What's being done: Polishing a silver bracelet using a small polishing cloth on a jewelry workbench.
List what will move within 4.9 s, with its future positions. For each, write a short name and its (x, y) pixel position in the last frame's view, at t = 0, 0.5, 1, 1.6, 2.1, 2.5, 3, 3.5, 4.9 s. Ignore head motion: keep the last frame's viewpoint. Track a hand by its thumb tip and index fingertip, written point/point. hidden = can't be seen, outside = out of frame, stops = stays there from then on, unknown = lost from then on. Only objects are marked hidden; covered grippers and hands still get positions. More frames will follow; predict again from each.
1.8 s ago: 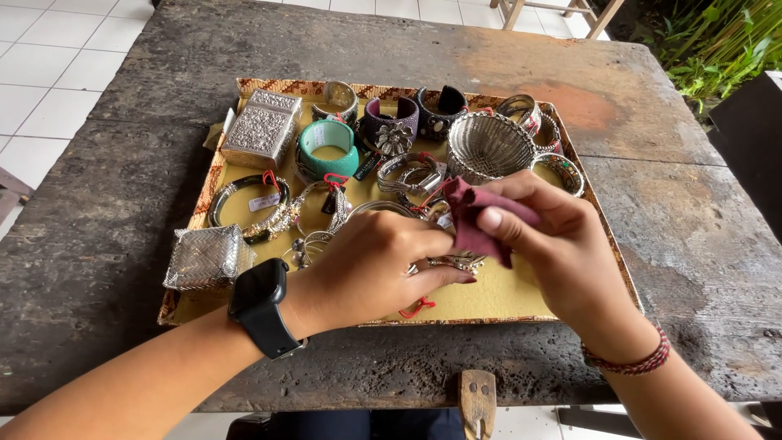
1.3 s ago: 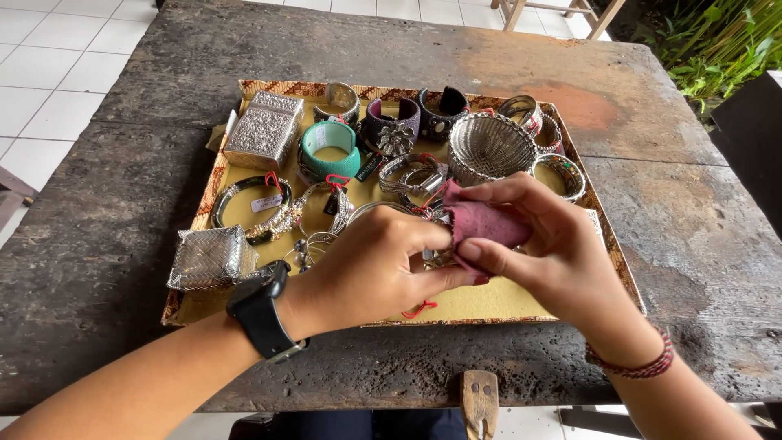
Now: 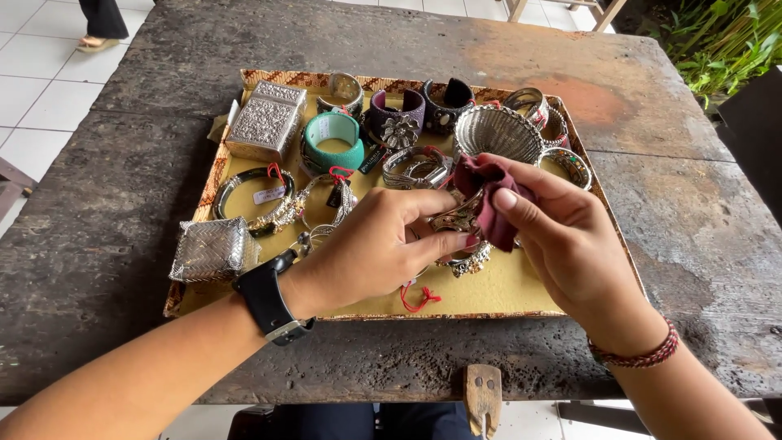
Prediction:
silver bracelet with black stone: (464, 213) (462, 217) (470, 223) (460, 237) (480, 192) (448, 192) (439, 205) (446, 210) (441, 197)
maroon polishing cloth: (491, 198) (476, 195) (482, 201) (493, 191) (523, 175) (506, 186) (482, 212) (492, 224) (476, 231)
left hand: (477, 246)/(484, 211) (478, 250)/(458, 251) (477, 257)/(437, 264) (464, 266)/(472, 247) (475, 243)/(479, 229) (462, 203)/(452, 220) (455, 195)/(438, 221) (457, 205)/(460, 225) (452, 191)/(438, 217)
right hand: (503, 201)/(478, 164) (482, 238)/(471, 161) (489, 227)/(470, 168) (495, 219)/(494, 202) (537, 160)/(505, 156) (531, 180)/(519, 149) (484, 234)/(460, 181) (505, 195)/(486, 191) (487, 231)/(463, 222)

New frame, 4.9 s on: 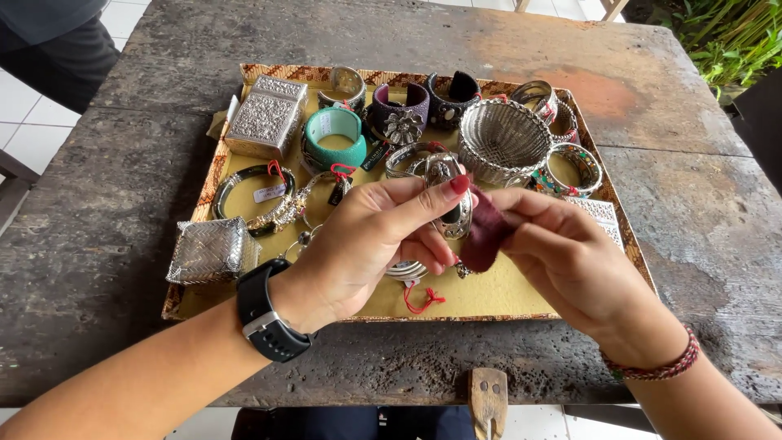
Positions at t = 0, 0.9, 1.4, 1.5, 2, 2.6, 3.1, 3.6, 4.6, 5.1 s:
silver bracelet with black stone: (448, 197) (454, 198) (458, 193) (459, 194) (463, 209) (465, 218) (451, 194) (480, 212) (481, 257) (499, 282)
maroon polishing cloth: (484, 231) (495, 227) (490, 230) (492, 227) (502, 226) (503, 231) (489, 226) (509, 250) (513, 244) (535, 300)
left hand: (460, 190)/(444, 217) (458, 199)/(479, 200) (466, 223)/(486, 159) (470, 221)/(488, 159) (485, 245)/(496, 240) (474, 256)/(494, 260) (456, 201)/(450, 221) (450, 180)/(417, 219) (474, 287)/(497, 274) (470, 319)/(495, 308)
right hand: (496, 231)/(470, 221) (483, 234)/(469, 241) (479, 244)/(461, 245) (487, 234)/(475, 251) (493, 227)/(482, 257) (495, 222)/(492, 262) (469, 245)/(462, 233) (522, 196)/(520, 233) (520, 263)/(499, 248) (554, 263)/(522, 270)

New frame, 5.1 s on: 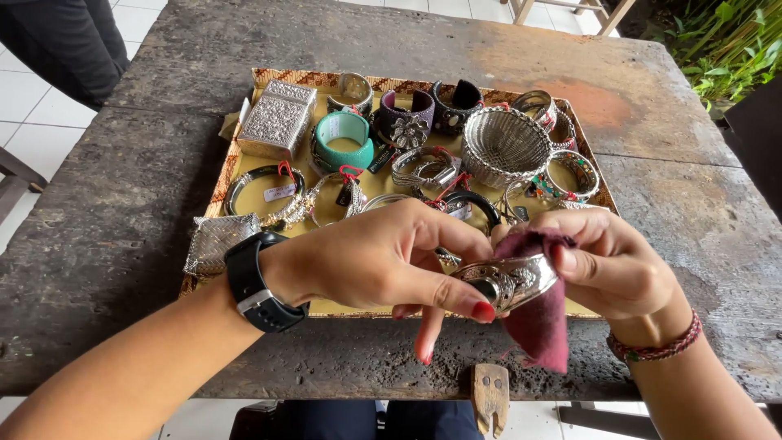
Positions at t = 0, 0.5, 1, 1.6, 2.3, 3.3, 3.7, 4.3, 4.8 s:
silver bracelet with black stone: (507, 282) (487, 295) (495, 312) (506, 294) (503, 250) (457, 195) (461, 206) (463, 196) (475, 204)
maroon polishing cloth: (540, 299) (522, 294) (538, 324) (553, 308) (530, 255) (509, 224) (495, 199) (481, 228) (500, 226)
left hand: (482, 315)/(503, 306) (487, 322)/(508, 306) (476, 342)/(492, 328) (466, 315)/(499, 310) (480, 275)/(496, 269) (462, 203)/(472, 215) (469, 207)/(481, 208) (470, 213)/(481, 224) (483, 225)/(484, 233)
right hand: (559, 265)/(528, 272) (504, 282)/(530, 295) (542, 295)/(518, 318) (554, 268)/(550, 297) (559, 243)/(519, 230) (525, 183)/(509, 188) (515, 200)/(480, 220) (489, 223)/(482, 223) (499, 222)/(486, 211)

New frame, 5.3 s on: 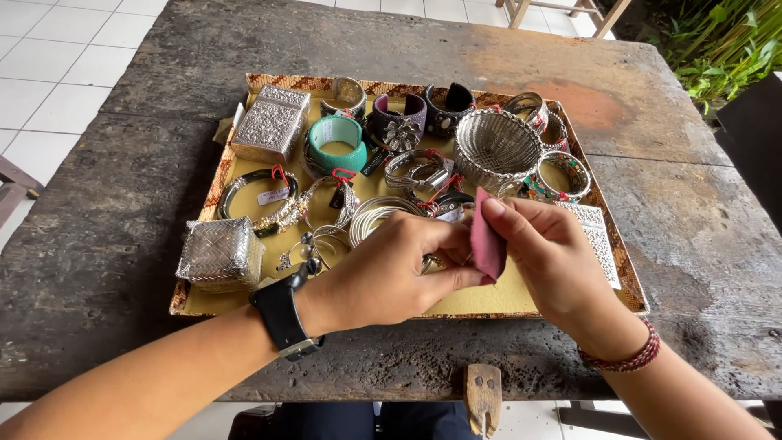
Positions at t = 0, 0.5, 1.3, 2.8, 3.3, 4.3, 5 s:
silver bracelet with black stone: (467, 242) (466, 232) (472, 230) (471, 207) (484, 219) (489, 246) (485, 243)
maroon polishing cloth: (486, 237) (472, 246) (476, 224) (472, 217) (480, 211) (485, 230) (485, 219)
left hand: (489, 281)/(500, 263) (475, 270)/(456, 271) (455, 252)/(469, 258) (445, 235)/(455, 247) (453, 248)/(466, 247) (465, 278)/(461, 278) (464, 278)/(475, 264)
right hand: (490, 209)/(477, 253) (478, 223)/(482, 254) (488, 210)/(458, 214) (495, 232)/(491, 239) (502, 224)/(490, 232) (494, 219)/(488, 227) (502, 224)/(496, 218)

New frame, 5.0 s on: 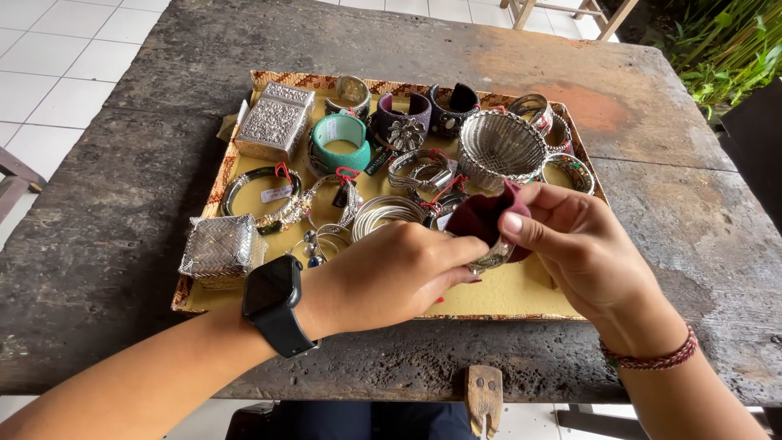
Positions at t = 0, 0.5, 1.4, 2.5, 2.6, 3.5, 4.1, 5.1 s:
silver bracelet with black stone: (489, 244) (489, 212) (466, 192) (480, 210) (487, 213) (474, 206) (485, 218) (485, 210)
maroon polishing cloth: (489, 220) (524, 183) (502, 210) (484, 230) (489, 220) (481, 222) (487, 213) (491, 219)
left hand: (467, 279)/(478, 265) (482, 261)/(481, 249) (472, 232)/(456, 234) (465, 257)/(462, 252) (466, 255)/(480, 267) (453, 232)/(450, 247) (461, 241)/(482, 237) (462, 246)/(472, 253)
right hand: (506, 226)/(500, 219) (555, 163)/(529, 161) (510, 224)/(493, 190) (502, 231)/(492, 243) (506, 219)/(481, 232) (483, 234)/(481, 241) (504, 207)/(484, 207) (509, 217)/(492, 238)

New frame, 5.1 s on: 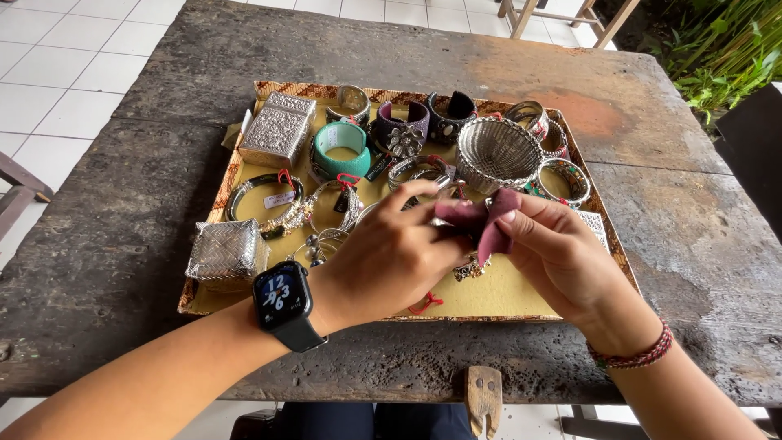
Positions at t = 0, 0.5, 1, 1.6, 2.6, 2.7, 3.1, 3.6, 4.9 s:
silver bracelet with black stone: (479, 213) (479, 210) (476, 204) (473, 221) (478, 221) (467, 231) (480, 224) (474, 243) (444, 188)
maroon polishing cloth: (485, 221) (489, 220) (480, 220) (490, 213) (499, 226) (488, 237) (504, 221) (489, 228) (494, 210)
left hand: (458, 248)/(467, 254) (470, 261)/(468, 251) (465, 246)/(452, 242) (475, 262)/(472, 252) (467, 273)/(445, 257) (468, 277)/(465, 264) (476, 273)/(462, 259) (471, 274)/(455, 263) (448, 199)/(453, 176)
right hand: (502, 220)/(487, 240) (510, 217)/(496, 236) (492, 234)/(489, 235) (499, 219)/(488, 223) (500, 238)/(482, 237) (484, 241)/(489, 253) (507, 224)/(480, 227) (484, 223)/(477, 242) (502, 213)/(475, 180)

